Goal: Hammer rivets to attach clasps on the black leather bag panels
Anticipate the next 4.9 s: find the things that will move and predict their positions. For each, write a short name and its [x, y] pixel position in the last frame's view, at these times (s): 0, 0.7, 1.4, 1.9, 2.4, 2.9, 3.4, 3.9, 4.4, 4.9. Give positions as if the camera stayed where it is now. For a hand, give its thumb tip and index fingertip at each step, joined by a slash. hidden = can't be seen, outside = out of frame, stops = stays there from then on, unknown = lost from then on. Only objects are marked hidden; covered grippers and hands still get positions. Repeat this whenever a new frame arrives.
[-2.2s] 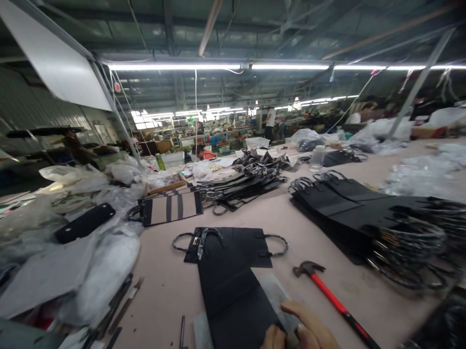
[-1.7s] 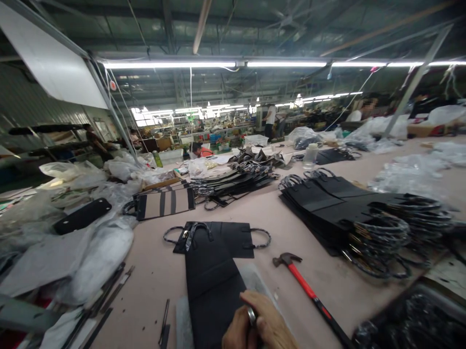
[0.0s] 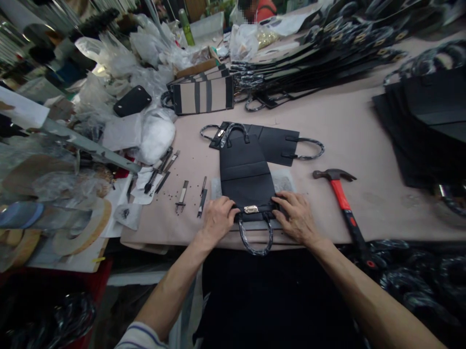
flat dark chisel punch: [202, 203] [202, 203] [202, 203] [202, 203] [203, 196] [204, 200] [226, 195] [233, 203] [236, 206] [242, 206]
left hand: [235, 208]/[234, 207] [234, 215]/[238, 216] [229, 219]/[240, 218] [190, 199]/[190, 197] [205, 205]/[201, 205] [208, 199]/[204, 201] [236, 201]/[230, 196] [240, 206]/[236, 203] [241, 209]/[239, 205] [244, 208]/[246, 206]
right hand: [276, 210]/[272, 200] [268, 210]/[258, 212] [278, 217]/[263, 217] [260, 214]/[258, 209] stops

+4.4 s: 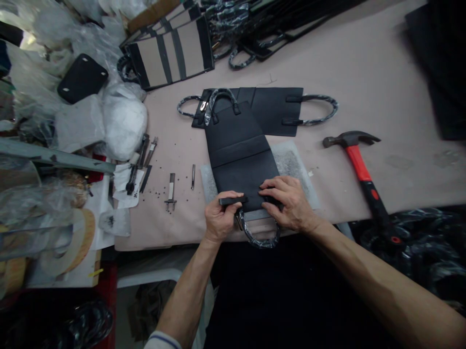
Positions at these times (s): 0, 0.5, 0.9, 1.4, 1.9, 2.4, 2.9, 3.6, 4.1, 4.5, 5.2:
claw hammer with red and black handle: [364, 178] [364, 178] [364, 178] [361, 182] [312, 225] [378, 206] [361, 182] stops
flat dark chisel punch: [232, 201] [239, 200] [240, 199] [241, 200] [242, 200] [242, 199] [243, 201] [246, 205] [244, 206] [235, 199] [241, 197]
left hand: [239, 201]/[236, 197] [243, 200]/[244, 197] [245, 200]/[247, 196] [245, 201]/[248, 197] [246, 201]/[249, 197] [245, 200]/[249, 196] [246, 201]/[249, 196] [248, 203]/[250, 199] [247, 207]/[251, 203] [242, 200]/[243, 196] [246, 199]/[247, 195]
right hand: [264, 203]/[259, 196] [264, 203]/[260, 195] [322, 188]/[321, 179] [347, 193]/[350, 188] [334, 240]/[352, 242] [353, 240]/[363, 240] [358, 189]/[365, 203] [261, 202]/[260, 190] stops

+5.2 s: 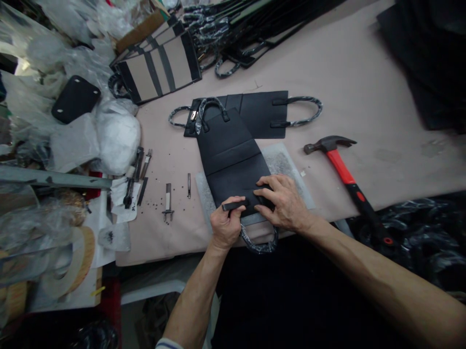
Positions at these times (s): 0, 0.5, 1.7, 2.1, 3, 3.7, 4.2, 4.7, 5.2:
claw hammer with red and black handle: [348, 179] [348, 179] [345, 170] [332, 200] [347, 176] [349, 183] stops
flat dark chisel punch: [234, 205] [237, 205] [246, 197] [246, 196] [245, 198] [205, 188] [180, 198] [186, 209] [186, 209]
left hand: [240, 205]/[241, 201] [243, 205]/[244, 202] [248, 202]/[251, 198] [247, 202]/[251, 198] [247, 202]/[250, 199] [212, 187]/[213, 188] [187, 205]/[185, 202] [168, 205]/[164, 204] [171, 207]/[167, 210]
right hand: [257, 205]/[255, 194] [256, 205]/[255, 194] [347, 179]/[342, 194] [340, 244]/[351, 248] [349, 181]/[352, 193] [259, 208]/[253, 193] stops

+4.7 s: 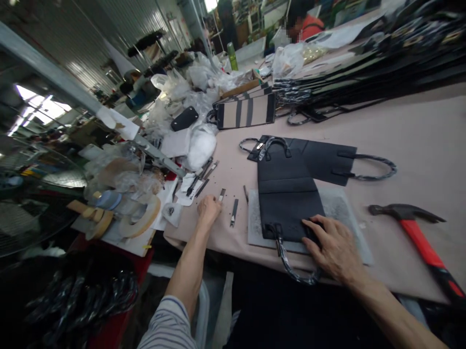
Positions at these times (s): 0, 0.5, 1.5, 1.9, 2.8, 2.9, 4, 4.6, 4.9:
claw hammer with red and black handle: [426, 252] [426, 252] [426, 252] [426, 252] [426, 252] [426, 252] [425, 254] [345, 236] [445, 224]
thin round metal punch: [246, 194] [246, 194] [242, 201] [239, 189] [291, 217] [292, 217] [293, 221] stops
left hand: [221, 203]/[217, 202] [220, 206]/[217, 207] [245, 196]/[240, 196] [243, 189]/[240, 188] [287, 215]/[286, 215] [287, 215]/[286, 215] [292, 222]/[295, 224] stops
right hand: [307, 235]/[304, 222] [306, 235]/[303, 222] [306, 235]/[304, 222] [307, 235]/[303, 221] [306, 235]/[305, 220] [306, 235]/[305, 220] [414, 254]/[425, 252] [354, 250]/[363, 259] [382, 246]/[386, 256]

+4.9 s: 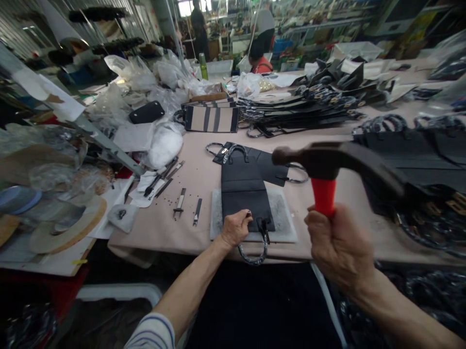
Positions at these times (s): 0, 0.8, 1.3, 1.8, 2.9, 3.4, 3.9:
black leather bag panel with handles: [243, 189] [243, 189] [243, 189] [243, 189] hidden [382, 144] [460, 152]
claw hammer with red and black handle: [325, 204] [318, 221] [326, 234] stops
thin round metal punch: [248, 215] [247, 217] [248, 216] [204, 195] hidden hidden hidden
left hand: [248, 219]/[251, 219] [248, 218]/[251, 220] [249, 218]/[253, 218] [209, 198]/[209, 200] unknown
right hand: [299, 221]/[301, 229] [316, 225]/[320, 238] [261, 226]/[259, 213] [260, 229]/[260, 215] [310, 284]/[301, 267] outside outside

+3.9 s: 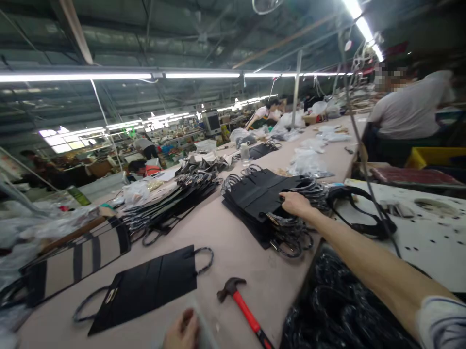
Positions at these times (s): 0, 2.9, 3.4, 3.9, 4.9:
black leather bag panel with handles: [146, 288] hidden hidden [148, 335] outside

